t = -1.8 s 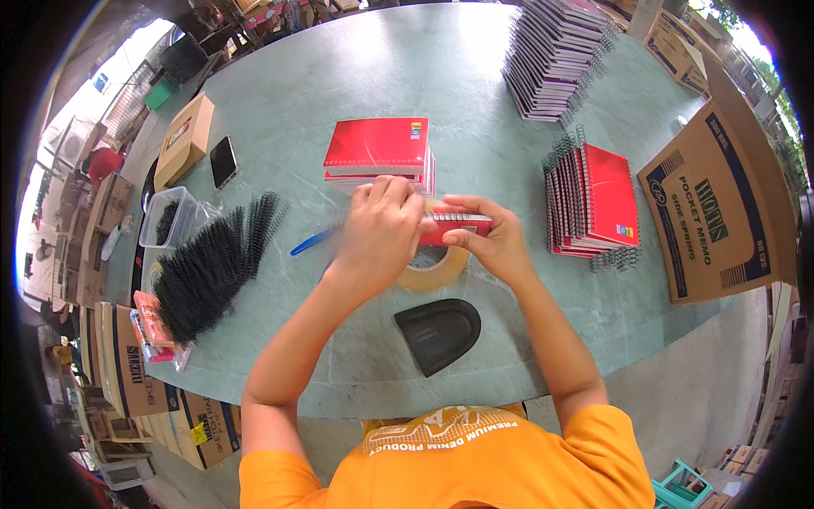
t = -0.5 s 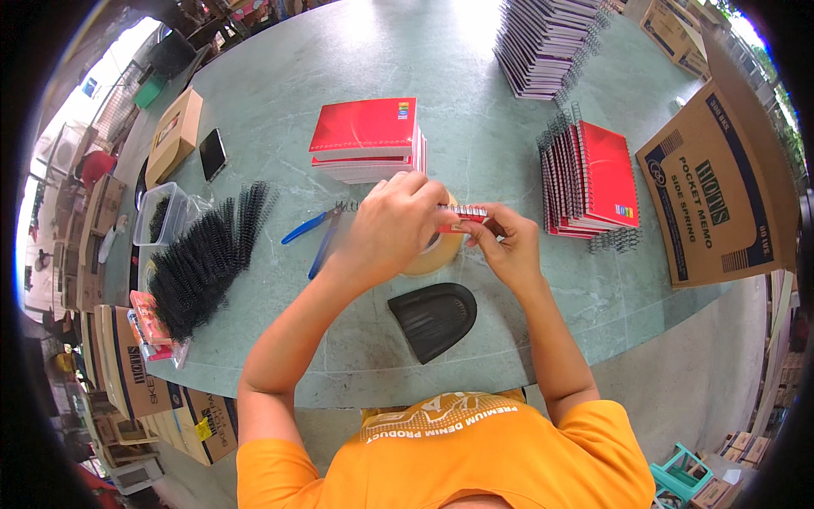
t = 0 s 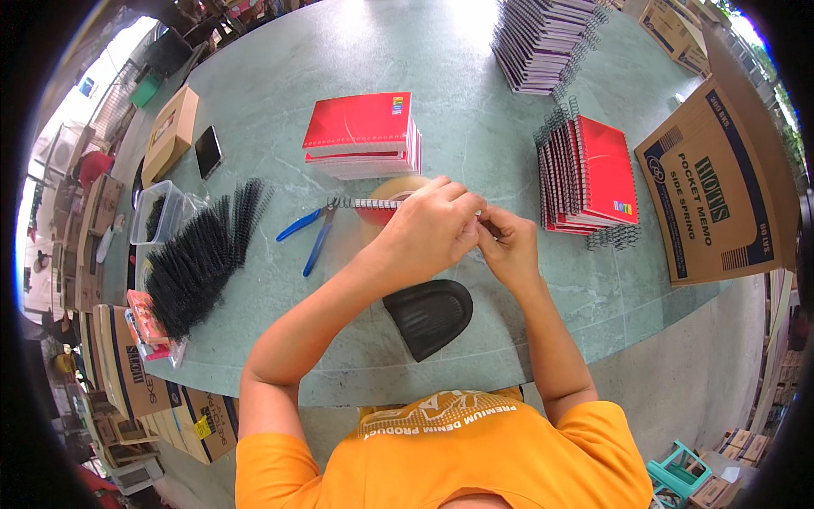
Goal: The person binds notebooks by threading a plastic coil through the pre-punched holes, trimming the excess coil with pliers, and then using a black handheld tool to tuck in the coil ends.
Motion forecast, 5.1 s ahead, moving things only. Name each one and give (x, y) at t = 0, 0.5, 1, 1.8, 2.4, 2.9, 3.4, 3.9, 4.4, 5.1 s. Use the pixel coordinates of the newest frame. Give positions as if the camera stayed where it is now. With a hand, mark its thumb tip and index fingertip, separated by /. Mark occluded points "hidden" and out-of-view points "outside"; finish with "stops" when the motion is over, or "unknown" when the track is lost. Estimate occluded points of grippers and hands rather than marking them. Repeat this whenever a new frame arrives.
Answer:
red pocket notebook: (413, 214) (426, 218) (630, 127) (608, 162) stops
red pocket notebook: (359, 120) (359, 120) (359, 120) (354, 121) (409, 204) (410, 185) (408, 195) (405, 197) (407, 200) (411, 200)
black spiral binding coil: (401, 205) (416, 207) (663, 160) (630, 181) hidden hidden hidden hidden hidden hidden
black spiral binding coil: hidden hidden hidden hidden hidden (215, 237) (332, 269) (322, 249) (315, 224) (320, 218)
black rounded handheld tool: (430, 317) (430, 317) (430, 317) (430, 317) (430, 317) (430, 317) (430, 317) (430, 317) (430, 317) (406, 288)
left hand: (469, 225)/(477, 211) (396, 224)/(396, 202) (480, 251)/(489, 207) (330, 149)/(330, 130) (318, 216)/(313, 201) (224, 229)/(215, 230) (342, 230)/(332, 185) (347, 214)/(344, 202) (348, 215)/(338, 198) (390, 290)/(385, 246)
right hand: (466, 226)/(468, 214) (464, 218)/(476, 199) (631, 130)/(626, 101) (645, 164)/(655, 130) (419, 205)/(415, 192) (417, 187)/(416, 177) (387, 192)/(380, 179) (383, 192)/(376, 187) (379, 201)/(375, 194) (426, 195)/(424, 180)

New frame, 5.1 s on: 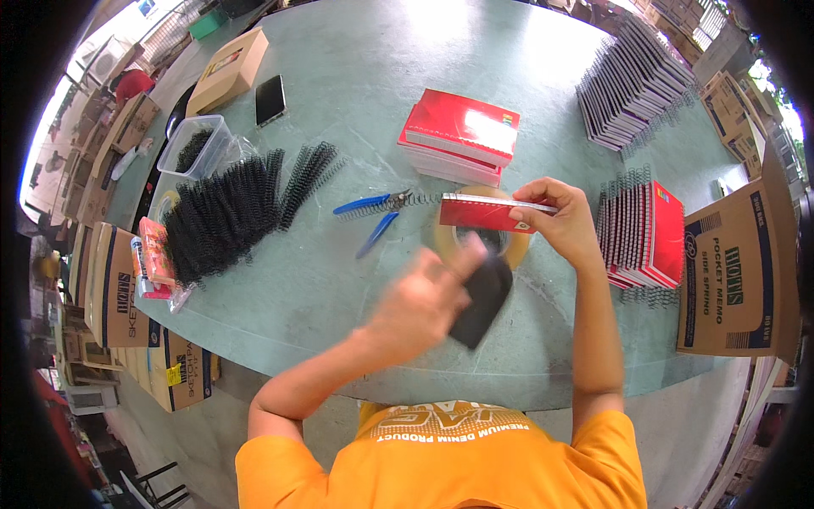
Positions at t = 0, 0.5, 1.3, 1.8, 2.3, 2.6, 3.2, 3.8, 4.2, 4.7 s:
black spiral binding coil: (394, 204) hidden hidden (430, 190) (408, 183) (434, 175) (419, 187) (421, 200) (423, 209) (458, 207)
black rounded handheld tool: (476, 298) (435, 226) (466, 220) (429, 345) (429, 345) (429, 345) (475, 242) (496, 257) (472, 308) (472, 308)
left hand: (450, 295)/(463, 251) (414, 211)/(425, 180) (454, 211)/(462, 167) (464, 210)/(464, 194) (469, 204)/(460, 198) (461, 293)/(472, 280) (449, 227)/(469, 196) (487, 230)/(496, 205) (477, 221)/(478, 199) (482, 223)/(478, 201)
right hand: (508, 213)/(508, 198) (499, 216)/(498, 197) (500, 220)/(499, 203) (496, 223)/(493, 202) (497, 225)/(492, 204) (500, 220)/(498, 202) (501, 210)/(499, 203) (504, 213)/(501, 206) (508, 224)/(507, 209) (499, 222)/(508, 208)

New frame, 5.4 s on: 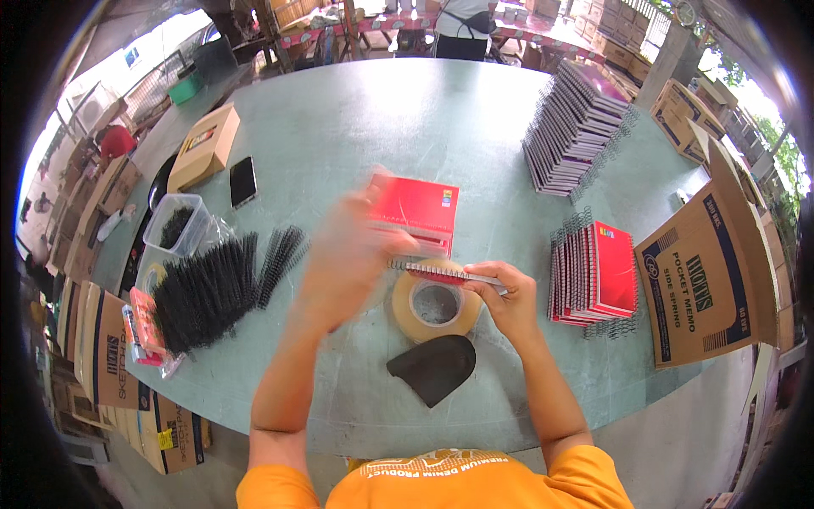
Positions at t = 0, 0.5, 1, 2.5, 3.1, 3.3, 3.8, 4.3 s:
red pocket notebook: (452, 277) (456, 287) (456, 290) (453, 295) (452, 298) (450, 299) (457, 286) (457, 284)
black spiral binding coil: (435, 270) (432, 281) (440, 285) (442, 283) (447, 287) (447, 283) (451, 282) (452, 274)
left hand: (389, 227)/(378, 196) (443, 297)/(444, 268) (446, 292)/(441, 274) (444, 290)/(438, 275) (444, 295)/(434, 276) (444, 291)/(437, 276) (445, 289)/(446, 277) (444, 286)/(448, 269)
right hand: (462, 287)/(466, 277) (461, 289)/(464, 279) (460, 291)/(461, 280) (461, 290)/(460, 274) (460, 293)/(456, 274) (465, 291)/(462, 278) (477, 289)/(474, 276) (479, 285)/(475, 273)

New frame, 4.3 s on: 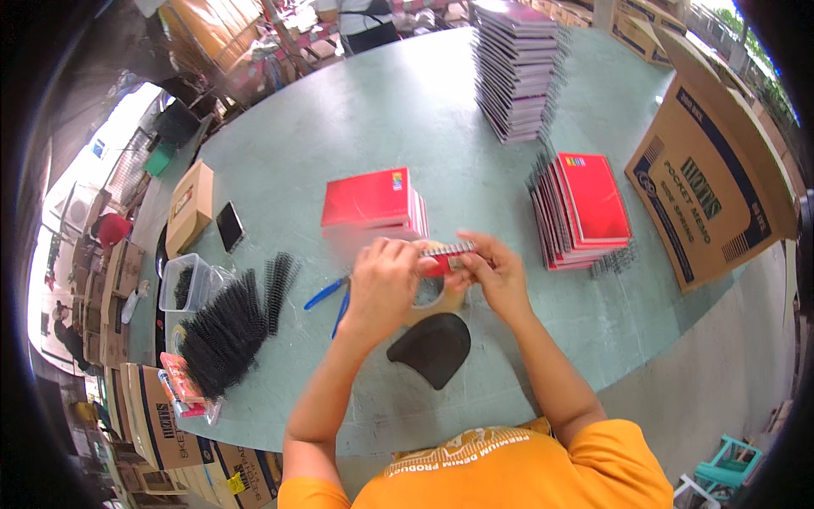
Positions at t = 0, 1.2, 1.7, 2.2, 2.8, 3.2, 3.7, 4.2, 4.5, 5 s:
red pocket notebook: (430, 262) (413, 264) (426, 264) (414, 277) (591, 195) stops
red pocket notebook: (366, 197) (366, 197) (366, 197) (366, 197) (366, 197) (366, 197) (366, 196) (427, 251) (426, 252) (416, 256)
black spiral binding coil: (422, 253) (405, 254) (421, 257) (409, 274) (619, 199) (621, 200) hidden hidden hidden hidden
left hand: (422, 267)/(419, 249) (461, 258)/(462, 240) (460, 261)/(459, 245) (451, 268)/(446, 259) (487, 285)/(491, 265) (396, 236)/(399, 221) (339, 228)/(345, 211) (313, 269)/(308, 257) (301, 282)/(292, 281) (288, 269)/(284, 264)
right hand: (458, 255)/(453, 244) (462, 257)/(457, 251) (460, 258)/(454, 252) (456, 269)/(452, 257) (577, 244)/(579, 219) (580, 244)/(588, 216) (452, 281)/(449, 254) (427, 254)/(426, 245) (422, 252)/(426, 243) (397, 257)/(394, 241)

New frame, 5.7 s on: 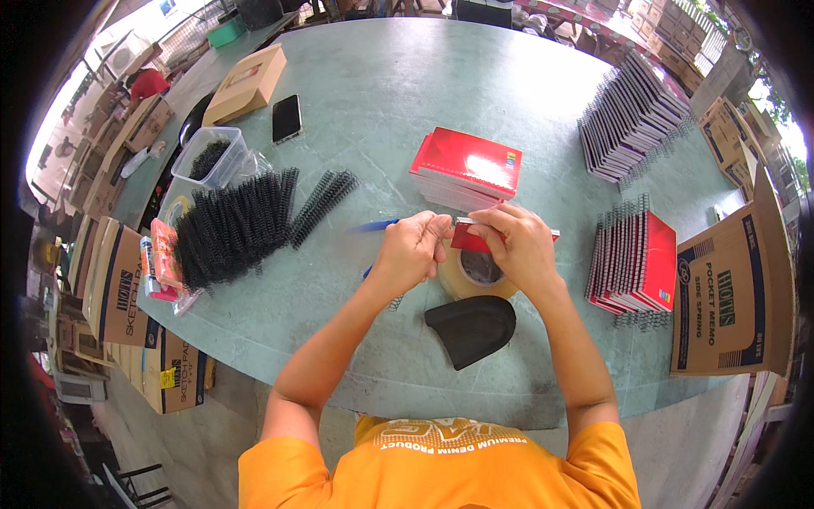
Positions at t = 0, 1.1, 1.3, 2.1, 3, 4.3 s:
black spiral binding coil: (418, 267) (423, 221) (418, 220) (424, 218) (418, 222) (432, 222)
black rounded handheld tool: (471, 328) (453, 274) (447, 336) stops
left hand: (448, 225)/(444, 229) (454, 293)/(458, 247) (452, 281)/(454, 246) (451, 219)/(443, 208) (449, 228)/(447, 216) (453, 226)/(452, 215)
right hand: (473, 228)/(475, 223) (491, 232)/(494, 213) (473, 224)/(474, 212) (467, 233)/(474, 227) stops

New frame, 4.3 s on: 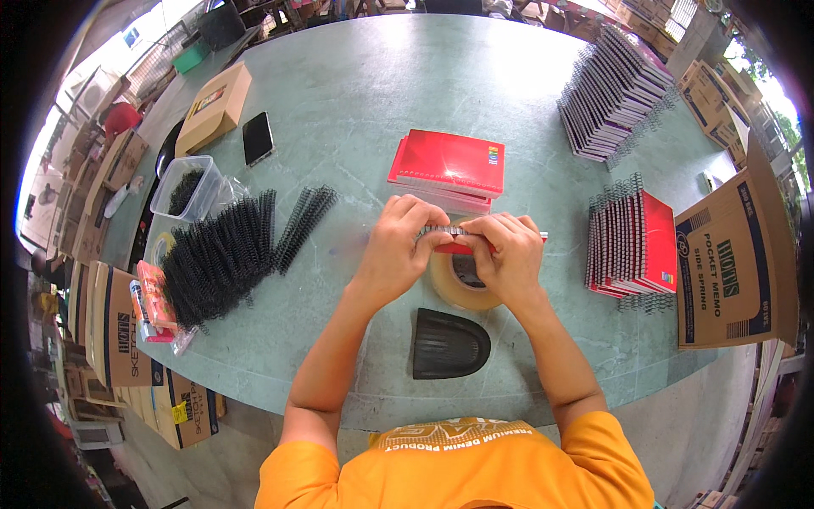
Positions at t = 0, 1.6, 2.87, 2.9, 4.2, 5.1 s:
black spiral binding coil: (417, 232) (409, 229) (409, 222) (407, 220) (436, 228) hidden
black rounded handheld tool: (449, 345) (449, 345) (449, 345) (449, 345) (451, 350) (453, 221)
left hand: (440, 233)/(437, 222) (371, 308)/(364, 284) (401, 311)/(365, 295) (396, 311)/(362, 295) (458, 345)/(459, 313) (444, 228)/(457, 197)
right hand: (457, 238)/(467, 229) (448, 239)/(462, 230) (449, 233)/(462, 223) (447, 233)/(460, 223) (492, 242)/(495, 228) (487, 247)/(489, 229)

